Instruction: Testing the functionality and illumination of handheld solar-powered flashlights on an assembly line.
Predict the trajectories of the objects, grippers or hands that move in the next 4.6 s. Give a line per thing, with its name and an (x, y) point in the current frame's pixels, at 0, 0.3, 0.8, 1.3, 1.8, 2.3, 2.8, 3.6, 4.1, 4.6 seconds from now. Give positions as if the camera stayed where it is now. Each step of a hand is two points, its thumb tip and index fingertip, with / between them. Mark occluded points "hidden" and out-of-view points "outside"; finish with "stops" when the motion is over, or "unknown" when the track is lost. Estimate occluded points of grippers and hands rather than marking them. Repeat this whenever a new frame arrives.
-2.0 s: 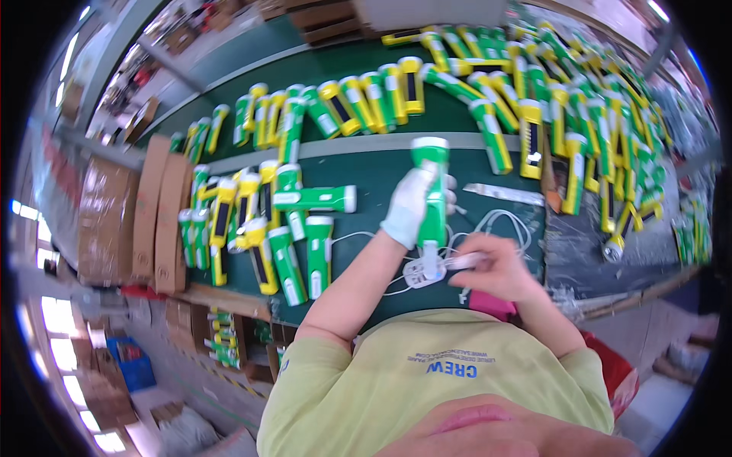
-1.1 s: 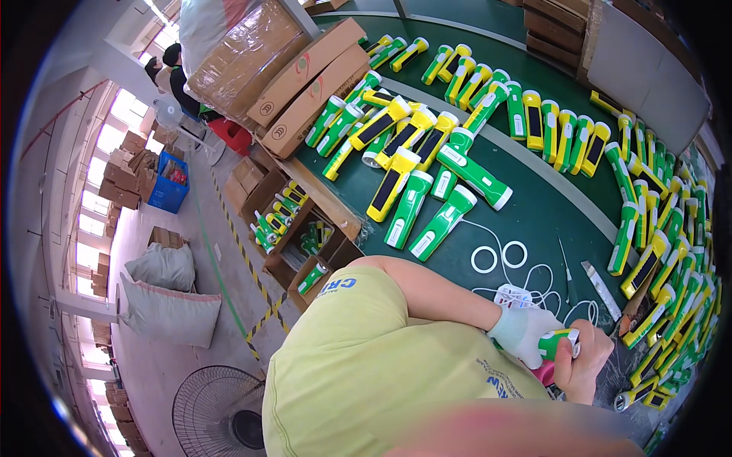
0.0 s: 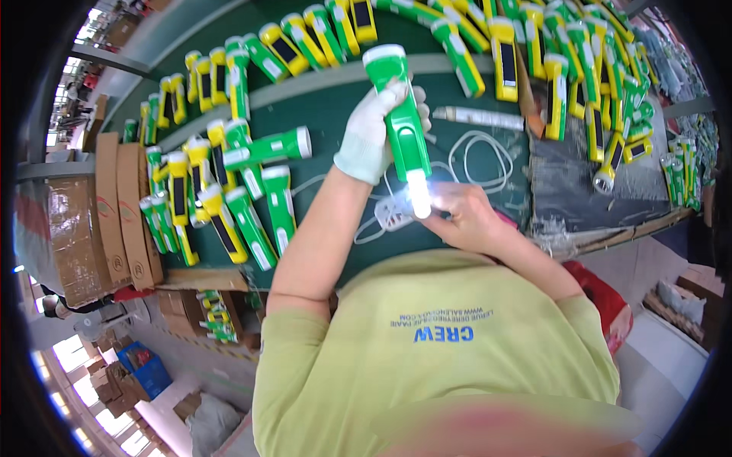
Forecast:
green and yellow solar flashlight: (400, 117) (402, 132) (404, 139) (410, 164) (400, 167) (372, 126) (514, 70) (460, 176) (468, 164) (575, 93)
white charging cable: (463, 177) (461, 181) (464, 172) (459, 184) (451, 186) (478, 181) (484, 179) (499, 175) (509, 170) (484, 182)
left hand: (398, 85)/(410, 80) (401, 95)/(417, 93) (409, 118)/(412, 112) (381, 119)/(426, 124) (387, 145)/(406, 130) (322, 90)/(369, 94) (447, 171)/(452, 127) (483, 199)/(484, 171) (477, 189)/(469, 145) (473, 151)/(483, 118)
right hand: (423, 214)/(420, 206) (421, 245)/(411, 237) (422, 195)/(412, 197) (460, 158)/(452, 159) (442, 157)/(441, 152) (505, 141)/(522, 136) (555, 79)/(567, 59) (519, 117)/(496, 97) (469, 180)/(485, 110) (579, 129)/(568, 112)

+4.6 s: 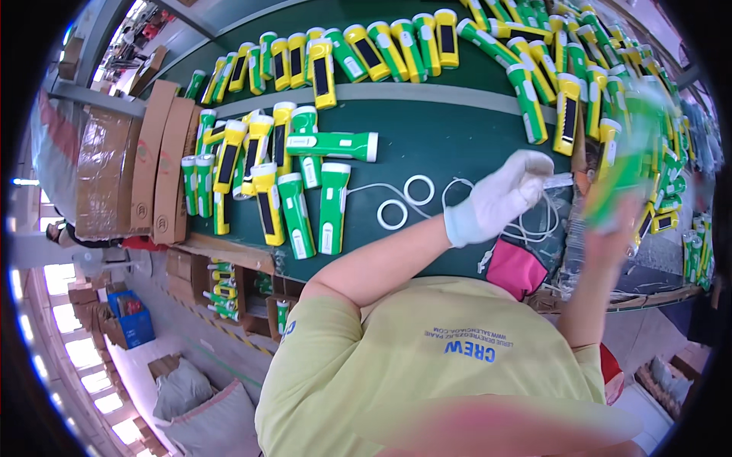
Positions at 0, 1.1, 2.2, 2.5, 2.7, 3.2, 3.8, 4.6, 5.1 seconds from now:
green and yellow solar flashlight: (627, 160) hidden (653, 235) stops
green and yellow solar flashlight: (323, 74) (425, 74) (536, 161) (465, 135) (460, 141) (475, 146) (504, 234) (467, 128) (475, 131)
white charging cable: (532, 223) (545, 229) (538, 224) (534, 217) (535, 217) (510, 221) (554, 206) (520, 219) (535, 215)
left hand: (538, 191)/(548, 165) (438, 112)/(434, 85) (515, 189)/(526, 142) (455, 99)/(471, 112) (449, 107)/(469, 118) (476, 121)/(478, 124) (521, 266)/(520, 220) (458, 89)/(480, 106) (471, 96)/(486, 101)
right hand: (624, 193)/(617, 175) (633, 198)/(633, 192) (526, 152)/(532, 137) (527, 192)/(525, 162) (539, 171)/(531, 165) (492, 179)/(489, 173) (536, 241)/(569, 220) (513, 209)/(520, 179) (482, 231)/(477, 222)

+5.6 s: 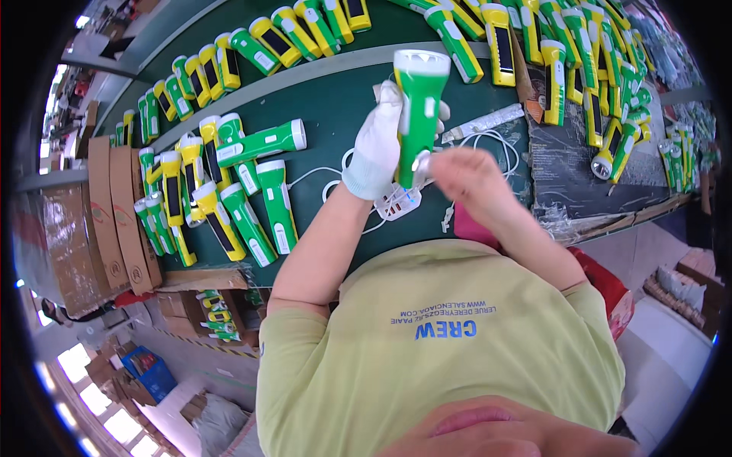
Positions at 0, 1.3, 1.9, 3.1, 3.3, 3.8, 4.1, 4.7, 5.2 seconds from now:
green and yellow solar flashlight: (419, 117) (451, 124) (627, 93) (624, 128) (633, 125) (433, 110) (420, 119) (418, 140) (411, 139)
white charging cable: (486, 151) (497, 143) (508, 166) (488, 159) (499, 162) (476, 168) (505, 156) stops
left hand: (388, 83)/(431, 92) (445, 117)/(449, 100) (303, 57)/(292, 56) (259, 58)/(259, 60) (270, 48)/(255, 43) (393, 59)/(452, 84) (401, 79)/(431, 87) (374, 78)/(442, 90) (378, 78)/(451, 87)
right hand: (438, 168)/(427, 165) (432, 199)/(440, 154) (621, 111)/(634, 118) (611, 152)/(617, 153) (618, 150)/(626, 150) (467, 165)/(475, 151) (437, 163)/(439, 146) (427, 188)/(424, 170) (419, 185)/(415, 170)

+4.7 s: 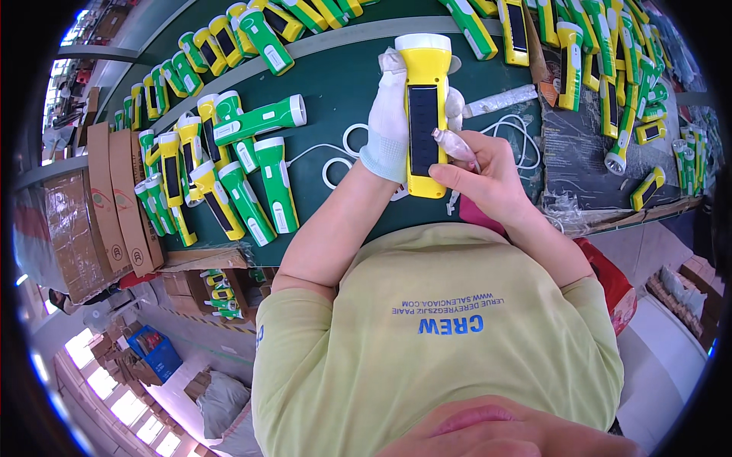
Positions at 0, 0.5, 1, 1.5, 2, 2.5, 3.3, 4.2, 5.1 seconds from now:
green and yellow solar flashlight: (426, 118) (418, 116) (417, 114) (388, 94) (366, 153) (366, 164) (368, 147) (373, 100) (384, 103)
white charging cable: (512, 139) (514, 141) (514, 141) (517, 140) (520, 141) (518, 140) (515, 141) (431, 171) (431, 171)
tape-wrapped knife blade: (499, 101) (499, 101) (499, 101) (499, 101) (499, 101) (499, 101) (499, 101) (498, 105) (433, 105)
left hand: (379, 50)/(453, 66) (383, 50)/(463, 63) (380, 49)/(460, 62) (344, 58)/(393, 46) (354, 247)/(394, 109) (322, 275)/(395, 128) (326, 197)/(389, 100) (384, 114)/(374, 85) (395, 118)/(383, 87)
right hand: (434, 169)/(431, 150) (425, 166)/(421, 149) (430, 165)/(426, 152) (430, 150)/(436, 118) (430, 166)/(442, 126) (423, 186)/(451, 156) (420, 180)/(445, 142) (498, 107)/(501, 95) (454, 129)/(434, 91)

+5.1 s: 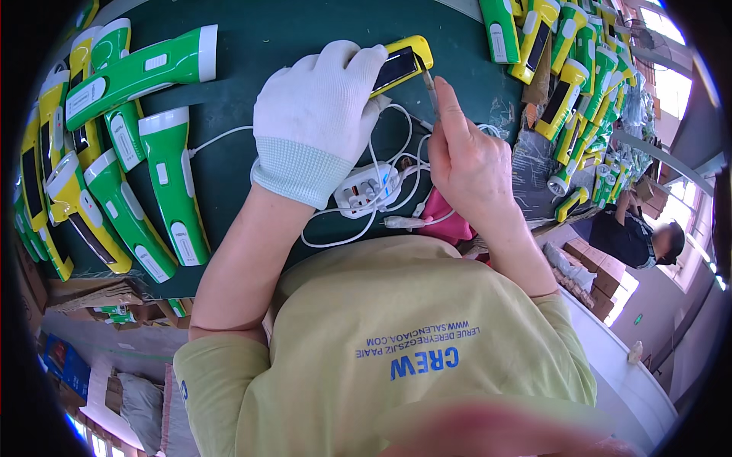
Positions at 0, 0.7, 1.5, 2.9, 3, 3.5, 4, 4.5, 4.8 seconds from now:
green and yellow solar flashlight: (366, 75) (366, 75) (365, 75) (372, 99) (375, 100) (376, 105) stops
tape-wrapped knife blade: (436, 101) (438, 101) (437, 100) (483, 86) (471, 96) (463, 97) (462, 105) stops
right hand: (444, 133)/(441, 81) (450, 131)/(443, 81) (448, 136)/(441, 84) (475, 82)/(471, 88) (468, 93)/(468, 101) (454, 96)/(444, 85) (440, 114)/(434, 95) (442, 106)/(436, 92) (448, 103)/(446, 90)

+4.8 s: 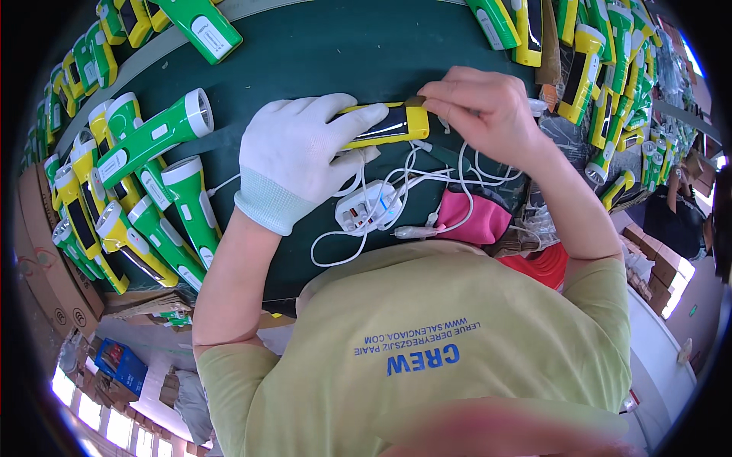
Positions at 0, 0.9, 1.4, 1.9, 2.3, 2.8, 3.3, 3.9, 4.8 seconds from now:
green and yellow solar flashlight: (357, 127) (359, 133) (362, 135) (361, 135) (357, 126) (356, 136) (328, 85) (313, 87) (337, 123)
tape-wrapped knife blade: (452, 103) (465, 83) (454, 108) (454, 106) (465, 111) (492, 97) (492, 97) (492, 97) (519, 69)
left hand: (362, 153)/(376, 113) (362, 162)/(376, 124) (358, 164)/(382, 132) (359, 160)/(377, 129) (361, 150)/(372, 113) (364, 162)/(367, 122) (246, 39)/(357, 29) (258, 47)/(327, 30) (319, 145)/(318, 101)
right hand: (440, 105)/(433, 91) (446, 103)/(429, 83) (439, 106)/(434, 98) (437, 113)/(431, 105) (448, 120)/(437, 103) (414, 142)/(412, 114) (378, 156)/(352, 152) (411, 124)/(404, 97) (516, 79)/(506, 45)

